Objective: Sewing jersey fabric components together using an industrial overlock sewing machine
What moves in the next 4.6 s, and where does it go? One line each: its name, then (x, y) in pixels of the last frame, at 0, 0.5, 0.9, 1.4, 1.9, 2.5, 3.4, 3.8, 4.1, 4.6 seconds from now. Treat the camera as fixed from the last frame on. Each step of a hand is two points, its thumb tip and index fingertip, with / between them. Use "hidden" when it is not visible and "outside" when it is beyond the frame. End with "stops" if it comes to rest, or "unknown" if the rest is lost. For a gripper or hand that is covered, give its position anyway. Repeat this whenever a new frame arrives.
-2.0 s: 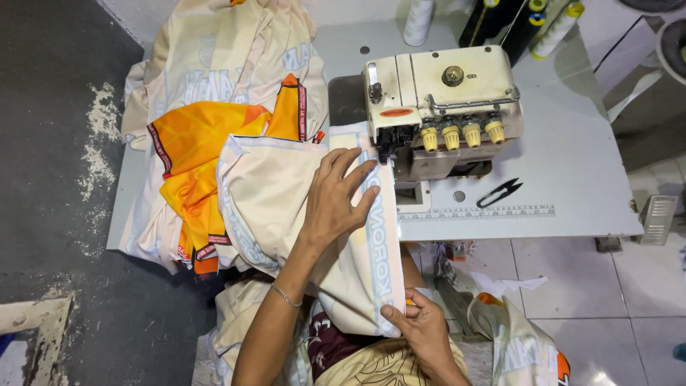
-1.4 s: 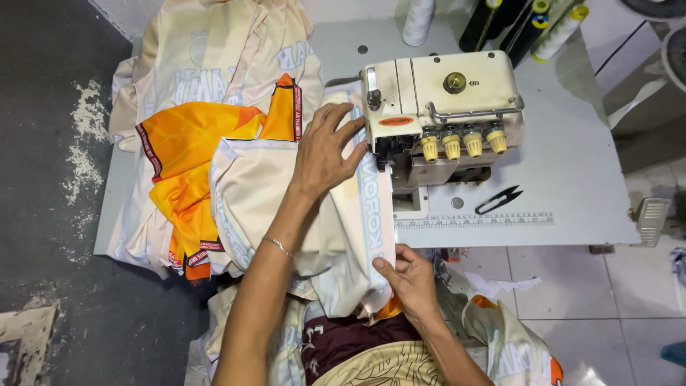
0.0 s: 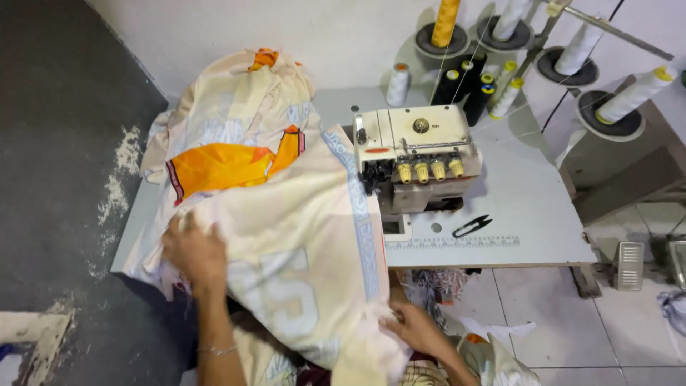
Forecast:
cream and orange jersey: (295, 247) (279, 233) (277, 228) (280, 224) (278, 226) (291, 233) (302, 229) (304, 214) (300, 205) (299, 205)
left hand: (219, 222)/(206, 215) (347, 191)/(349, 180) (353, 205)/(355, 192) (353, 189)/(353, 174) (352, 157)/(350, 145) (322, 307)/(357, 298) (221, 311)/(232, 272) (238, 241)/(227, 224) (258, 175)/(243, 174) (274, 209)/(270, 194)
right hand: (379, 310)/(375, 304) (342, 267)/(345, 256) (361, 280)/(363, 270) (364, 257)/(365, 254) (368, 232)/(369, 234) (362, 276)/(365, 251) (369, 265)/(371, 249) (366, 239)/(380, 224) (366, 225)/(388, 215) (372, 245)/(385, 232)

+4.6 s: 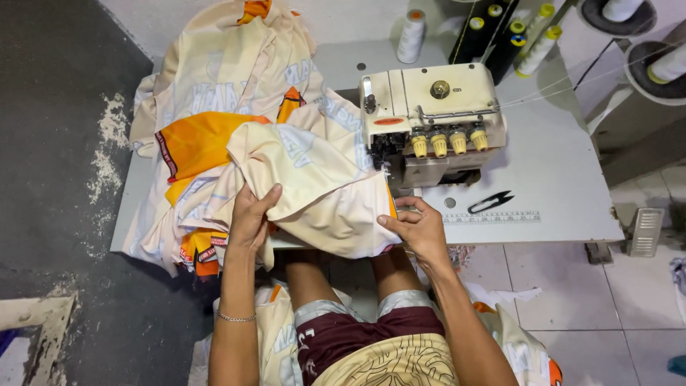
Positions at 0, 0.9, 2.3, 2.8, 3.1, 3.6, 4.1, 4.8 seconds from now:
cream and orange jersey: (300, 177) (304, 170) (266, 157) (247, 170) (272, 197) (280, 237) (273, 337) (243, 326)
cream and orange jersey: (204, 139) (204, 139) (204, 139) (204, 139) (204, 139) (204, 139) (204, 139) (214, 162)
left hand: (273, 182)/(268, 165) (343, 184)/(316, 164) (360, 145)/(360, 128) (341, 140)/(329, 116) (368, 270)/(352, 221) unknown
right hand: (380, 219)/(394, 204) (382, 224)/(398, 204) (375, 177)/(391, 174) (375, 176)/(387, 176) (378, 185)/(394, 175) (405, 175)/(406, 165) (351, 237)/(339, 230) (363, 257)/(356, 247)

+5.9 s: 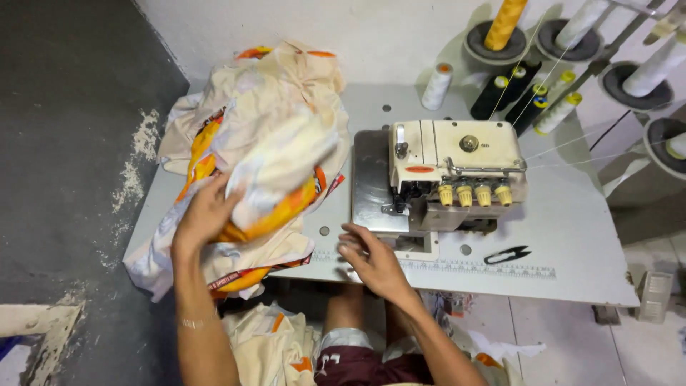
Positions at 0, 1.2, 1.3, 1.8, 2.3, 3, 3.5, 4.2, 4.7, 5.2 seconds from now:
cream and orange jersey: (268, 182) (320, 223) (301, 234) (250, 249) (252, 254) (222, 213) (240, 244) (257, 305) outside outside
left hand: (247, 183)/(245, 165) (249, 117)/(274, 114) (223, 99)/(251, 99) (226, 186)/(230, 170) (214, 208)/(217, 199) (101, 136)/(100, 126) (199, 239)/(211, 217) (205, 199)/(218, 198) outside/(197, 366) (412, 256)/(416, 243)
right hand: (342, 255)/(342, 234) (369, 244)/(366, 217) (374, 226)/(366, 204) (276, 275)/(266, 254) (302, 200)/(304, 178) (334, 168)/(349, 170) (312, 258)/(329, 247) (376, 275)/(397, 236) (649, 254)/(643, 254) (408, 254)/(411, 222)

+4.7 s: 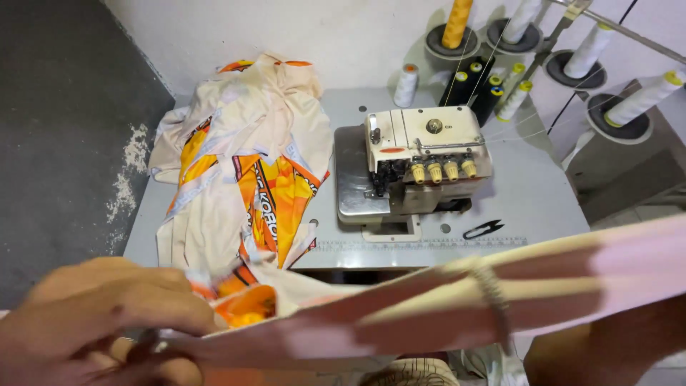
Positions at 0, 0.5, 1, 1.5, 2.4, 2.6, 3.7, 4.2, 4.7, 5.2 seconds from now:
cream and orange jersey: (364, 316) (363, 297) (349, 253) (437, 287) (370, 291) (379, 300) (371, 297) (367, 297) (372, 299) (373, 297)
left hand: (204, 351)/(214, 306) (394, 224)/(397, 213) (321, 169)/(330, 164) (307, 255)/(313, 241) (324, 214)/(319, 191) (375, 223)/(382, 213) (351, 200)/(352, 188) (355, 200)/(355, 190) (365, 205)/(363, 202) (370, 196)/(364, 197)
right hand: (604, 215)/(599, 216) (392, 225)/(393, 197) (395, 205)/(392, 196) (584, 198)/(601, 219) (382, 241)/(375, 234) (380, 241)/(371, 233) (382, 267)/(384, 246) (386, 265)/(389, 247) (391, 271)/(387, 260) (396, 266)/(392, 258)

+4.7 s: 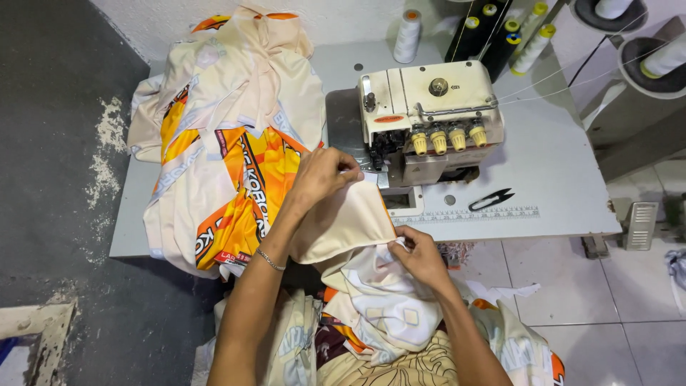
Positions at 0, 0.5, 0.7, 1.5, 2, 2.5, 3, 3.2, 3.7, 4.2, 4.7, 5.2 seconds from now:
cream and orange jersey: (370, 273) (371, 271) (372, 271) (369, 253) (375, 241) (295, 219) (297, 214) (296, 215) (300, 217) (314, 222) (302, 226) (306, 224)
left hand: (359, 175)/(358, 172) (365, 165)/(358, 166) (367, 160)/(358, 163) (357, 129)/(353, 126) (331, 257)/(327, 250) (279, 137)/(276, 122) (361, 163)/(358, 151) (354, 155)/(359, 134) (345, 174)/(329, 163) (338, 145)/(335, 131) (362, 179)/(355, 175) (360, 175)/(353, 178)
right hand: (390, 243)/(385, 232) (395, 238)/(391, 230) (398, 232)/(393, 224) (380, 204)/(379, 202) (393, 208)/(395, 202) (374, 215)/(377, 206) (385, 213)/(383, 212) (384, 204)/(381, 205) (382, 217)/(385, 209) (377, 333)/(379, 319) (373, 201)/(373, 194) (373, 206)/(402, 174)

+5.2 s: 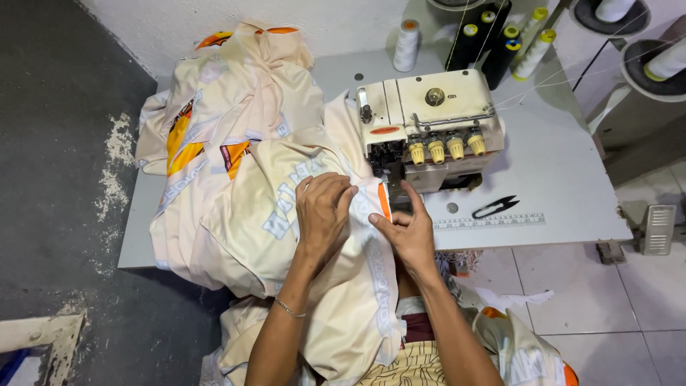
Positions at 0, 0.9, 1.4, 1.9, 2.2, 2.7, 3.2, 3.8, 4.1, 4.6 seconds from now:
cream and orange jersey: (305, 236) (300, 236) (298, 239) (299, 241) (299, 235) (309, 239) (304, 235) (310, 225) (315, 223) (318, 210)
left hand: (358, 187)/(352, 189) (356, 203)/(369, 192) (352, 192)/(366, 180) (380, 209)/(365, 179) (385, 207)/(363, 167) (359, 182)/(360, 159) (359, 182)/(365, 166) (343, 157)/(346, 139) (255, 223)/(245, 219) (294, 199)/(287, 200)
right hand: (372, 217)/(401, 184) (385, 220)/(382, 222) (371, 233)/(376, 227) (379, 241)/(379, 236) (383, 226)/(381, 221) (366, 264)/(374, 253) (376, 259)/(374, 251) (370, 231)/(369, 222) (374, 262)/(373, 246) (353, 288)/(350, 265)

